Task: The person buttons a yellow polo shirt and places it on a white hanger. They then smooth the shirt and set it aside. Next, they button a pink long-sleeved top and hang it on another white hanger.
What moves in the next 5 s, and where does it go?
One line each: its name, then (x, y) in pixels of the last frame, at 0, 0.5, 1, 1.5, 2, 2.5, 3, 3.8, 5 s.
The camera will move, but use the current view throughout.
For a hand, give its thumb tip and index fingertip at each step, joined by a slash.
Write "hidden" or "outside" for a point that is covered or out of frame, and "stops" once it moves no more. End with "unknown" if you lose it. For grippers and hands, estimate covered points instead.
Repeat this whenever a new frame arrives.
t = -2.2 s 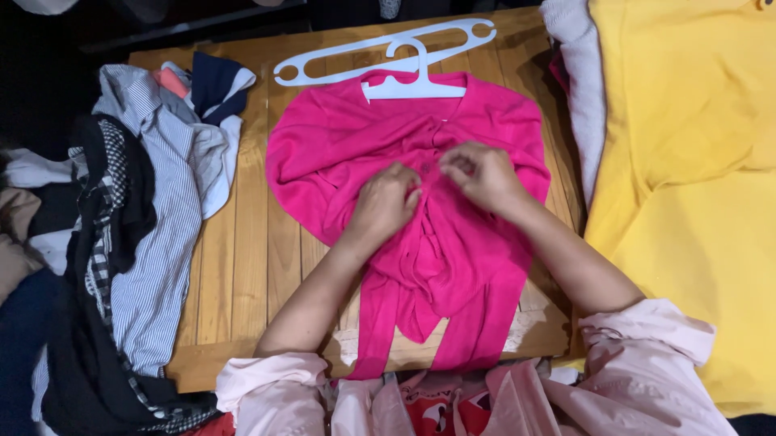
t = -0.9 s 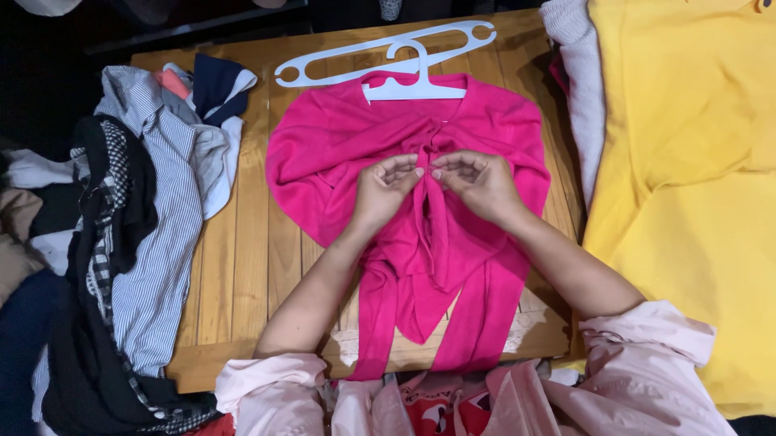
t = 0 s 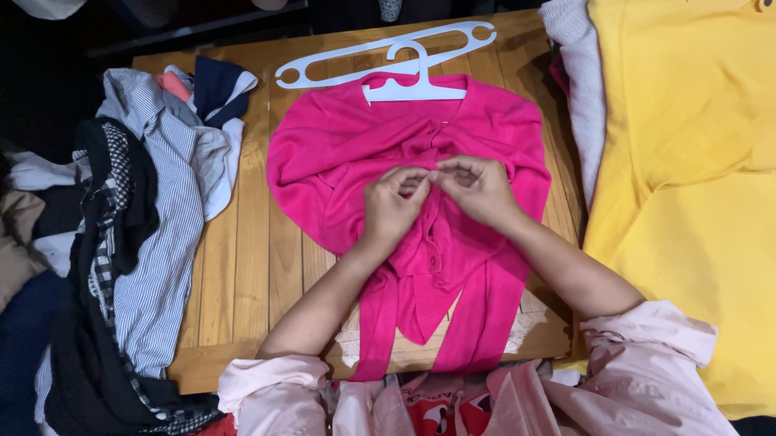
left hand: (429, 179)/(428, 170) (433, 181)/(425, 173) (433, 180)/(425, 172) (432, 178)/(429, 173) (426, 175)/(424, 168) (431, 214)/(424, 206) (423, 196)/(420, 187) (423, 173)/(425, 165) (420, 178)/(421, 173)
right hand: (436, 178)/(434, 165) (440, 173)/(436, 164) (438, 172)/(440, 162) (440, 174)/(441, 170) (442, 166)/(443, 155) (443, 206)/(435, 202) (435, 204)/(430, 198) (438, 176)/(437, 166) (434, 178)/(433, 166)

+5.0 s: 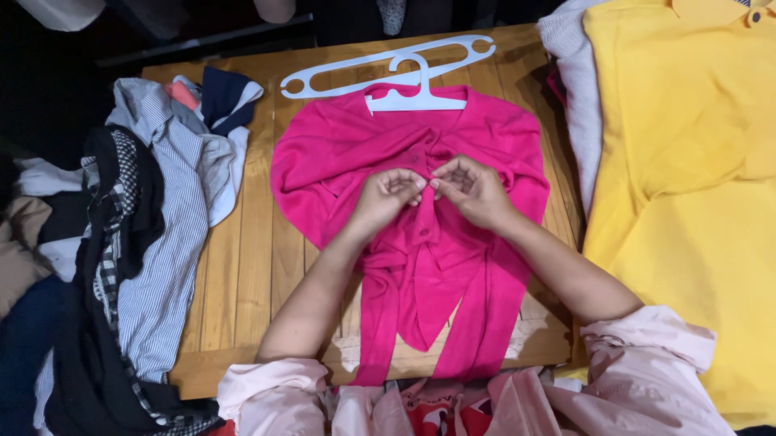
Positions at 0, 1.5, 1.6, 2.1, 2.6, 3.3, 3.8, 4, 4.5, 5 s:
pink long-sleeved top: (417, 205) (410, 214) (411, 215) (404, 234) (403, 227) (365, 163) (350, 177) (348, 175) (358, 173) (367, 175)
white plastic hanger: (421, 101) (421, 101) (421, 101) (421, 128) (420, 108) (240, 38) (237, 110) (240, 113) stops
left hand: (421, 185)/(422, 180) (360, 186)/(362, 177) (361, 180)/(363, 168) (344, 168)/(319, 141) (336, 134)/(310, 93) (227, 115)/(205, 119) (225, 170)/(205, 177) (227, 171)/(204, 160) (391, 232)/(392, 223) (393, 236)/(389, 220)
right hand: (435, 185)/(434, 173) (473, 188)/(472, 176) (474, 184)/(472, 174) (489, 150)/(494, 126) (509, 114)/(509, 103) (534, 120)/(532, 102) (432, 223)/(427, 186) (448, 217)/(434, 186) (516, 152)/(511, 142) (582, 112)/(562, 113)

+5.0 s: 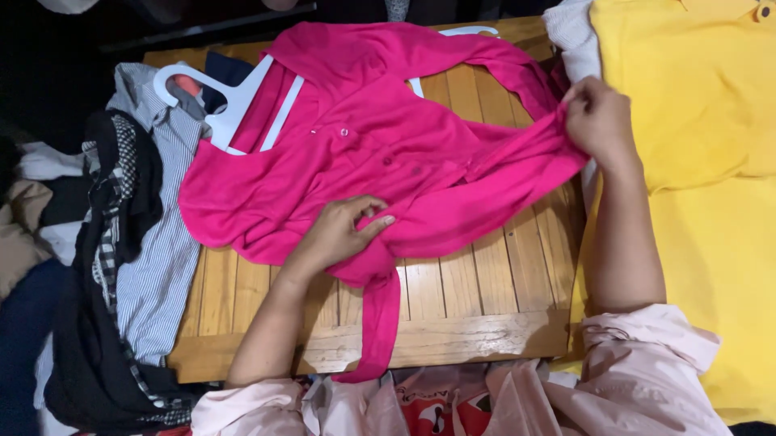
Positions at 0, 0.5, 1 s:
left hand: (390, 224)/(386, 209) (394, 226)/(398, 220) (378, 210)/(379, 202)
right hand: (583, 105)/(564, 106) (428, 254)/(412, 222) (469, 139)/(475, 139)

